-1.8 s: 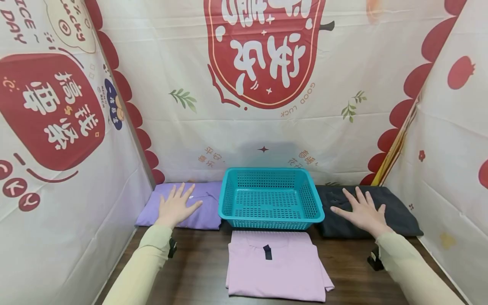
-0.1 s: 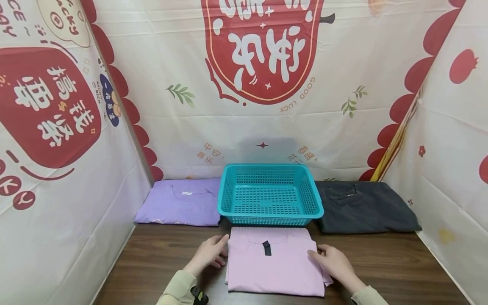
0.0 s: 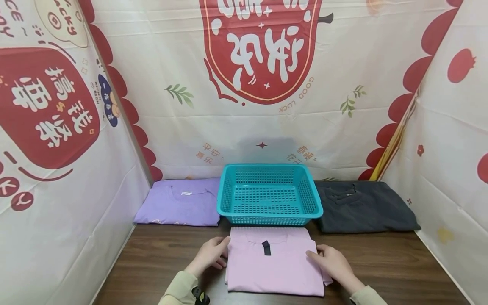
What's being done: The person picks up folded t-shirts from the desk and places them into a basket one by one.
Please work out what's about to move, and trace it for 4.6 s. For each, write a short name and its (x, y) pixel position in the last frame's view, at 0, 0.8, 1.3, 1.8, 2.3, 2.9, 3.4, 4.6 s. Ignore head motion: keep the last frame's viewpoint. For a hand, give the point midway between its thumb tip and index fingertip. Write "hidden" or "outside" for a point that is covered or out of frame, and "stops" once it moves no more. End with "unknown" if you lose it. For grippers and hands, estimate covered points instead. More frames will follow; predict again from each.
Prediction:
pink folded t-shirt: (274, 262) (275, 261) (274, 260) (275, 260) (274, 260) (273, 260) (273, 252) (273, 199)
left hand: (235, 239) (248, 249) (245, 249) (245, 248) (241, 248) (237, 247) (237, 237) (242, 191)
right hand: (319, 251) (316, 257) (317, 256) (319, 256) (319, 255) (322, 254) (323, 246) (319, 192)

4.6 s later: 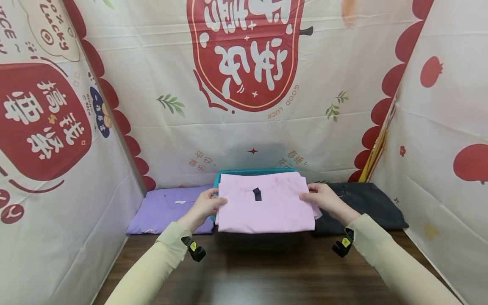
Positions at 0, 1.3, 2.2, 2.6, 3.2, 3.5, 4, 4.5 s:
left hand: (233, 196) (239, 187) (240, 194) (241, 196) (238, 198) (239, 202) (239, 198) (212, 180)
right hand: (308, 193) (297, 189) (292, 198) (292, 200) (296, 200) (291, 202) (292, 197) (264, 192)

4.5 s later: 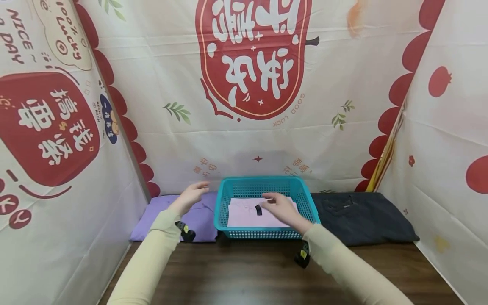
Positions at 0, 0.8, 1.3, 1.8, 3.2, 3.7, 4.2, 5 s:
purple folded t-shirt: (177, 219) (178, 217) (178, 217) (177, 221) (175, 244) (176, 243) (173, 254) (172, 267)
left hand: (217, 187) (164, 224) (166, 233) (163, 239) unknown
right hand: (269, 200) (220, 241) (218, 240) (218, 247) (222, 258) (220, 261) (218, 272) (222, 290)

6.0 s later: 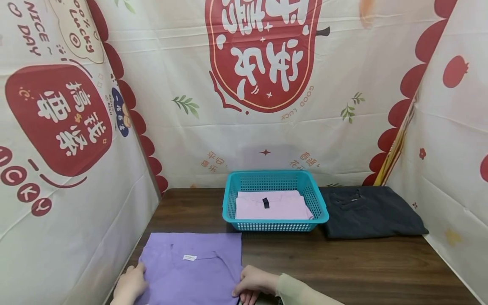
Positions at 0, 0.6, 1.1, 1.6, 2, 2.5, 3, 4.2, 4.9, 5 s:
purple folded t-shirt: (190, 271) (209, 272) (226, 271) (246, 271) (265, 270) (285, 272) (285, 271) (284, 271) (287, 270) (287, 269)
left hand: (152, 279) (172, 282) (191, 281) (211, 278) (231, 277) (251, 281) (246, 275) (244, 261) stops
right hand: (245, 296) (268, 296) (288, 298) (311, 297) (331, 296) (355, 293) (355, 285) (337, 268) (347, 266) (348, 266)

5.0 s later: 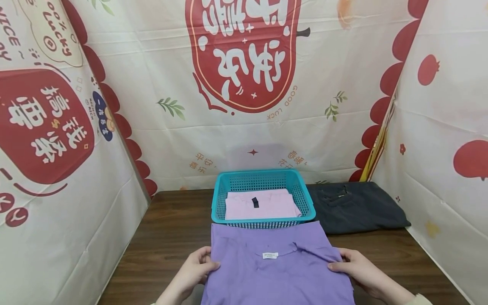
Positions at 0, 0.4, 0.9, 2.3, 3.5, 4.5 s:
purple folded t-shirt: (274, 267) (273, 257) (267, 234) (263, 192) (261, 200) (261, 201)
left hand: (228, 261) (223, 249) (221, 226) (231, 183) (236, 191) (236, 187)
right hand: (333, 261) (333, 247) (324, 221) (309, 179) (304, 193) (320, 185)

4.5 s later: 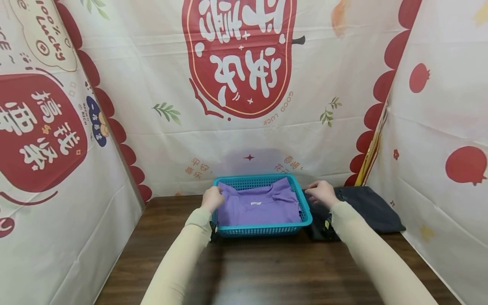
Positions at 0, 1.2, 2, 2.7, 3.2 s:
dark gray folded t-shirt: (358, 211) (350, 213) (350, 214) (355, 224) (360, 238)
left hand: (232, 193) (333, 244) (328, 243) (328, 257) (330, 276)
right hand: (316, 190) (400, 224) (387, 223) (393, 239) (403, 256)

